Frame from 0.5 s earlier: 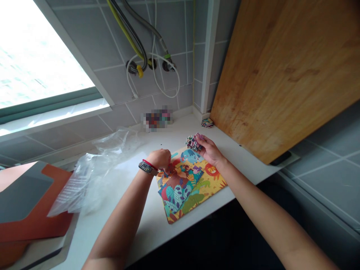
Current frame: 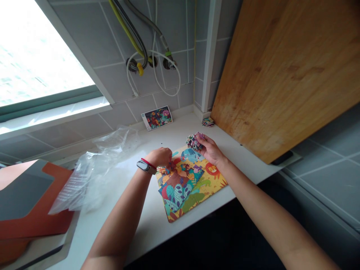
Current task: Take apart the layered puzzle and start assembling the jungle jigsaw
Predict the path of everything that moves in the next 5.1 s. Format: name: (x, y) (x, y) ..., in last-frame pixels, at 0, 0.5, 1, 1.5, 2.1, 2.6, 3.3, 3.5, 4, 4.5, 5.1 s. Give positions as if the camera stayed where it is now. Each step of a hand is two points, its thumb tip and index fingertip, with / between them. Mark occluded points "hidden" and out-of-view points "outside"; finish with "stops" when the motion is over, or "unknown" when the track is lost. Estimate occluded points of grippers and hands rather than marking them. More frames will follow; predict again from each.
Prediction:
small orange and blue jigsaw section: (165, 170) (180, 142) hidden hidden hidden hidden hidden hidden hidden hidden hidden
red and orange jigsaw section: (179, 174) (179, 174) (179, 174) (179, 174) (189, 173) (189, 164) (174, 145) (175, 142) (180, 141) (176, 141) (184, 146)
left hand: (167, 170)/(169, 164) (183, 142)/(179, 146) (187, 137)/(188, 147) (192, 187)/(185, 162) (190, 186)/(189, 168) (189, 172)/(194, 166) (180, 144)/(174, 141) (182, 142)/(175, 139) (185, 142)/(181, 139) (182, 140)/(178, 137) (193, 148)/(190, 146)
right hand: (197, 138)/(197, 136) (196, 139)/(195, 137) (196, 139)/(195, 137) (197, 138)/(198, 136) (197, 138)/(198, 136) (197, 137)/(199, 136) (201, 134)/(201, 134) (198, 137)/(198, 135) (197, 137)/(197, 135) (201, 134)/(202, 134) (203, 133)/(203, 134)

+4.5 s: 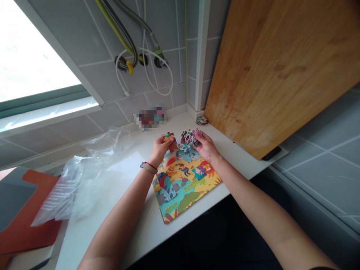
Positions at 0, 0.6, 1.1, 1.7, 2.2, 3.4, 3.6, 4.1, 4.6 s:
stack of jigsaw pieces: (188, 137) (189, 137) (187, 140) (184, 141) (186, 140) (192, 136) (193, 136) (193, 135) (181, 147)
red and orange jigsaw section: (170, 140) (179, 146) (178, 142) hidden hidden hidden hidden hidden hidden
teal and pink jigsaw section: (200, 173) (200, 173) (200, 173) (200, 173) (200, 173) (200, 173) (200, 173) (195, 163) (171, 156)
left hand: (177, 139)/(173, 136) (187, 147)/(185, 145) (181, 140)/(181, 138) (185, 150)/(186, 135) (177, 140)/(175, 133) (185, 153)/(186, 155) (200, 176)/(195, 165) (190, 168)/(190, 164) (170, 156)/(167, 155)
right hand: (195, 133)/(196, 133) (197, 132)/(198, 132) (192, 136)/(191, 134) (188, 140)/(187, 136) (191, 137)/(190, 134) (197, 131)/(195, 131) (198, 131)/(196, 131) (199, 131)/(196, 132) (185, 144)/(183, 142)

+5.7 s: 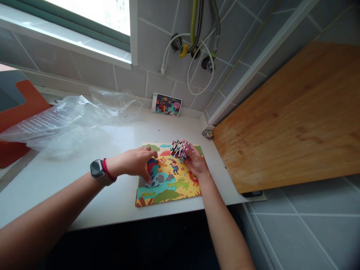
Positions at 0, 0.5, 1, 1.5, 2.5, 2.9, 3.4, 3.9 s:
blue leaf-pattern jigsaw section: (154, 172) (152, 174) (153, 179) (155, 179) (156, 177) (157, 172) (160, 153) (165, 152)
left hand: (149, 179)/(156, 159) (153, 176)/(154, 161) (160, 172)/(155, 169) (150, 186)/(155, 173) (150, 185)/(155, 173) (153, 182)/(161, 171) (163, 150)/(165, 144) (167, 149)/(169, 144)
right hand: (186, 149)/(183, 141) (186, 148)/(185, 142) (187, 148)/(185, 141) (186, 148)/(185, 141) (187, 147)/(185, 141) (187, 147)/(186, 141) (185, 152)/(182, 142) (176, 156)/(175, 144)

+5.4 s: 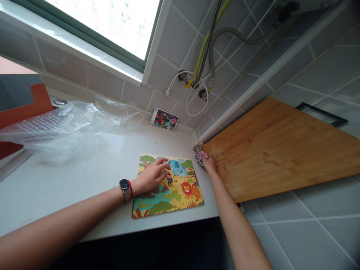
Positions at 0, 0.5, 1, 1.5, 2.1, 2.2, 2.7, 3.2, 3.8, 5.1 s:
stack of jigsaw pieces: (200, 158) (199, 158) (199, 158) (199, 156) (199, 152) (199, 152) (198, 150) (198, 149) (202, 155) (202, 155)
left hand: (167, 172)/(170, 171) (167, 175)/(169, 176) (168, 176)/(169, 177) (168, 177)/(169, 178) (168, 178)/(169, 179) (168, 178)/(169, 179) (168, 177)/(169, 178) (168, 177)/(169, 178) (169, 183)/(171, 181) (145, 228)/(155, 201)
right hand: (200, 153)/(201, 155) (202, 153)/(205, 154) (203, 155)/(200, 154) (198, 159)/(204, 152) (198, 156)/(200, 148) (198, 155)/(199, 148) (200, 154)/(198, 146) (195, 152)/(196, 146) (206, 190)/(202, 188) (205, 194)/(199, 192)

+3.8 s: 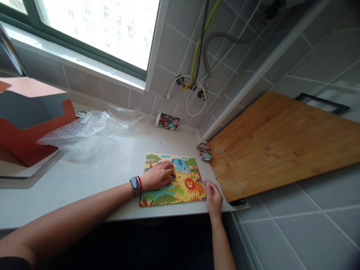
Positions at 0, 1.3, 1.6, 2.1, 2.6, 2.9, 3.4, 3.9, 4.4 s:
jungle animal jigsaw layer: (172, 179) (172, 179) (172, 179) (172, 182) (168, 186) (166, 191) (167, 187) stops
green and turquoise jigsaw corner section: (148, 200) hidden hidden hidden hidden (138, 206) (147, 195) (146, 179) (145, 180)
left hand: (172, 178)/(174, 176) (151, 216)/(160, 194) (147, 217)/(156, 198) (144, 220)/(152, 201) (149, 217)/(157, 198) (141, 217)/(152, 205) (151, 202)/(148, 196) (153, 182)/(149, 174) (148, 186)/(150, 169)
right hand: (207, 185)/(205, 184) (207, 189)/(201, 187) (200, 189)/(196, 185) (188, 209)/(188, 190) (186, 211)/(186, 194) (186, 216)/(185, 199) (189, 200)/(186, 197) (184, 190)/(187, 185) (191, 198)/(186, 196)

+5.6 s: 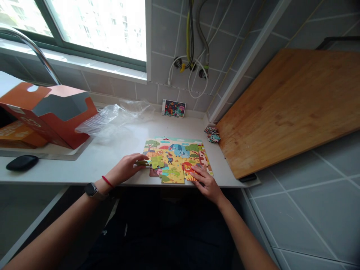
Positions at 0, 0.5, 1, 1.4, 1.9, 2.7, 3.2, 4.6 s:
jungle animal jigsaw layer: (174, 160) (174, 161) (173, 161) (174, 160) (174, 159) (176, 157) (179, 155) (178, 155)
green and turquoise jigsaw corner section: (148, 162) (147, 167) (146, 167) (146, 166) (148, 162) (149, 150) (148, 148) (144, 133)
left hand: (148, 164)/(149, 162) (138, 174)/(150, 166) (136, 176)/(144, 173) (135, 169)/(146, 158) (136, 160)/(148, 155) (140, 146)/(150, 142) (138, 144)/(150, 140) (136, 131)/(143, 126)
right hand: (194, 181)/(189, 174) (192, 183)/(188, 175) (192, 183)/(188, 174) (191, 183)/(188, 173) (191, 182)/(188, 172) (187, 176)/(185, 164) (154, 162)/(153, 151) (157, 153)/(154, 152)

